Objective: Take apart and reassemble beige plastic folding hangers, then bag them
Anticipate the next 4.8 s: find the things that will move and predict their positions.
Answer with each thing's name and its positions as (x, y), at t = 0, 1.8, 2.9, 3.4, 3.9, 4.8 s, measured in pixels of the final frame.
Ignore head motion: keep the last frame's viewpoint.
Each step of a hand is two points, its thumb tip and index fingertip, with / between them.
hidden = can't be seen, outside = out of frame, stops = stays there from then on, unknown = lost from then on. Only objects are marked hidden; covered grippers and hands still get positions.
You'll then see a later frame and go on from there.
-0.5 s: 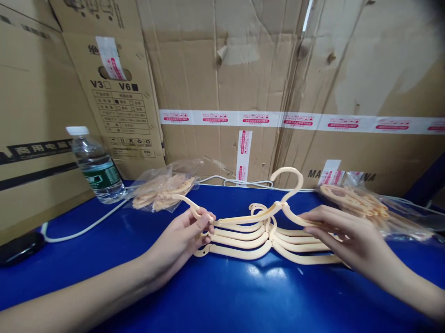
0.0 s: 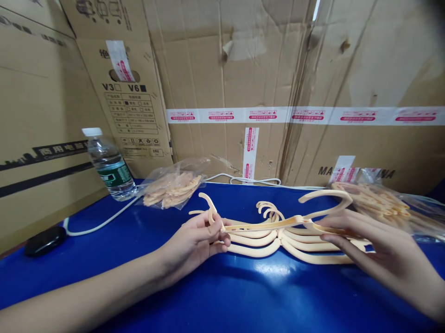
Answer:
beige folding hanger: (299, 221) (281, 252) (263, 210) stops
beige folding hanger: (280, 243) (279, 242) (262, 204) stops
beige folding hanger: (278, 235) (277, 233) (262, 200) stops
beige folding hanger: (276, 229) (276, 226) (262, 196) stops
beige folding hanger: (275, 221) (275, 221) (261, 192) stops
left hand: (227, 219)/(222, 225) outside/(266, 280) (236, 254)/(246, 225) (230, 258)/(241, 232) (224, 250)/(241, 232) (224, 251)/(240, 230)

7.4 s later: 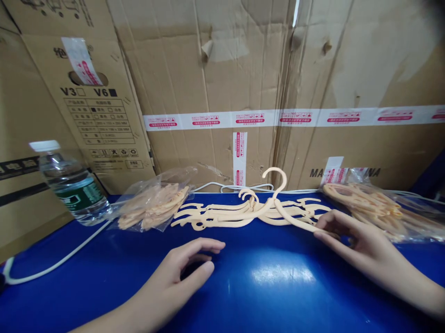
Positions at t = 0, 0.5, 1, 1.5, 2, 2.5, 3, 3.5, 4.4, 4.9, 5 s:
beige folding hanger: (272, 203) (264, 218) (258, 229) (259, 229) (261, 255) (250, 300) (251, 308) (263, 291) (263, 281) (262, 272) (262, 272)
left hand: (212, 262)/(223, 248) (214, 267)/(215, 225) (212, 247)/(219, 244) (213, 246)/(219, 242) (215, 244)/(218, 240) (223, 252)/(212, 249) (235, 281)/(231, 287) (239, 301)/(249, 261) (231, 328)/(254, 284) (232, 329)/(253, 279) (232, 329)/(253, 278)
right hand: (316, 231)/(319, 235) (316, 246)/(318, 250) (327, 247)/(310, 239) (328, 240)/(311, 226) (311, 244)/(299, 231) (303, 298)/(291, 281) outside/(269, 308) outside/(278, 272) (307, 315)/(275, 279) stops

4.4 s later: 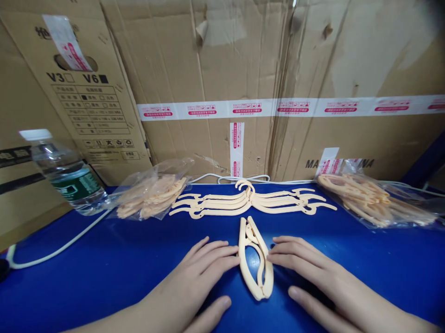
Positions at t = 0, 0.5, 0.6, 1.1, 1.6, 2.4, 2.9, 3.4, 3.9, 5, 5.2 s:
beige folding hanger: (251, 205) (251, 205) (251, 205) (251, 205) (251, 205) (251, 205) (251, 205) (251, 205) (251, 205) (259, 196) (267, 184)
left hand: (225, 302)/(247, 265) (226, 303)/(247, 260) (226, 303)/(247, 260) (226, 302)/(245, 256) (227, 303)/(249, 255) (232, 312)/(252, 253) (233, 310)/(252, 252) (229, 303)/(248, 255) (227, 299)/(248, 253) (212, 247)/(222, 235) (206, 232)/(208, 217)
right hand: (294, 289)/(267, 260) (292, 288)/(265, 259) (292, 288)/(265, 258) (291, 286)/(265, 257) (293, 289)/(266, 258) (294, 288)/(265, 254) (294, 290)/(265, 256) (310, 226)/(294, 224) (305, 222)/(290, 209) (304, 219)/(308, 225) (308, 214)/(308, 212)

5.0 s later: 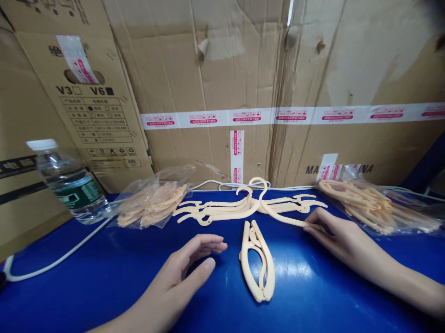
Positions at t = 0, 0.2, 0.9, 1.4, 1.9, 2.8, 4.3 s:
beige folding hanger: (260, 203) (268, 190) (253, 221) (256, 230) (255, 239) (250, 289) (272, 292)
left hand: (214, 256)/(223, 244) (207, 241)/(209, 225) (211, 239)/(213, 230) (210, 238)/(211, 234) (209, 234)/(207, 230) (226, 255)/(211, 264) (231, 302)/(257, 266)
right hand: (306, 227)/(310, 232) (311, 221)/(310, 219) (316, 240)/(295, 229) (345, 241)/(303, 222) (318, 229)/(307, 208) (296, 289)/(277, 271) unknown

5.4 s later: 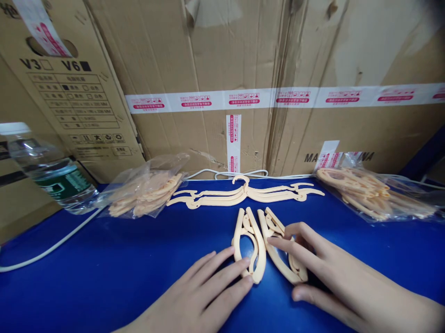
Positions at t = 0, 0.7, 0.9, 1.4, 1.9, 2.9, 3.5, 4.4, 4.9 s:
beige folding hanger: (249, 247) (245, 242) (245, 241) (245, 241) (245, 240) (240, 242) stops
beige folding hanger: (284, 248) (275, 240) stops
beige folding hanger: (247, 195) (247, 195) (247, 195) (247, 195) (247, 195) (247, 195) (247, 195) (270, 181) (261, 190)
left hand: (229, 320)/(258, 283) (230, 329)/(256, 276) (229, 331)/(255, 275) (228, 331)/(253, 276) (234, 332)/(255, 266) (219, 298)/(242, 255) (212, 259)/(223, 234) (199, 225)/(198, 205) (196, 222)/(188, 200)
right hand: (291, 283)/(266, 234) (296, 268)/(263, 248) (293, 268)/(261, 247) (297, 273)/(267, 254) (301, 271)/(277, 261) (304, 246)/(285, 237) (294, 222)/(285, 197) (315, 207)/(312, 204) (307, 219)/(302, 217)

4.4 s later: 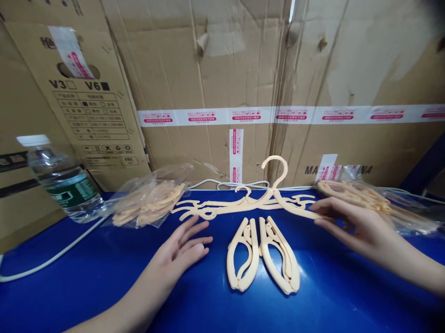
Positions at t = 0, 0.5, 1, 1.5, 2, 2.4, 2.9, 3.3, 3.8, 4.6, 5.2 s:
beige folding hanger: (273, 193) (263, 202) (250, 220) (254, 224) (253, 221) (263, 270) (254, 286) (256, 277) (255, 271) (261, 280) hidden
left hand: (203, 236)/(202, 216) (200, 233)/(192, 210) (211, 241)/(214, 232) (210, 242)/(214, 234) (209, 240)/(212, 232) (214, 249)/(215, 240) (223, 267)/(224, 243) (219, 268)/(207, 239) (230, 315)/(234, 255) (231, 319)/(239, 255) outside/(242, 262)
right hand: (317, 220)/(314, 217) (310, 232)/(304, 230) (315, 242)/(294, 234) (347, 235)/(310, 222) (308, 238)/(297, 221) (308, 234)/(303, 219) (310, 322)/(281, 293) (310, 324)/(277, 273) (316, 332)/(279, 273) outside/(279, 283) unknown

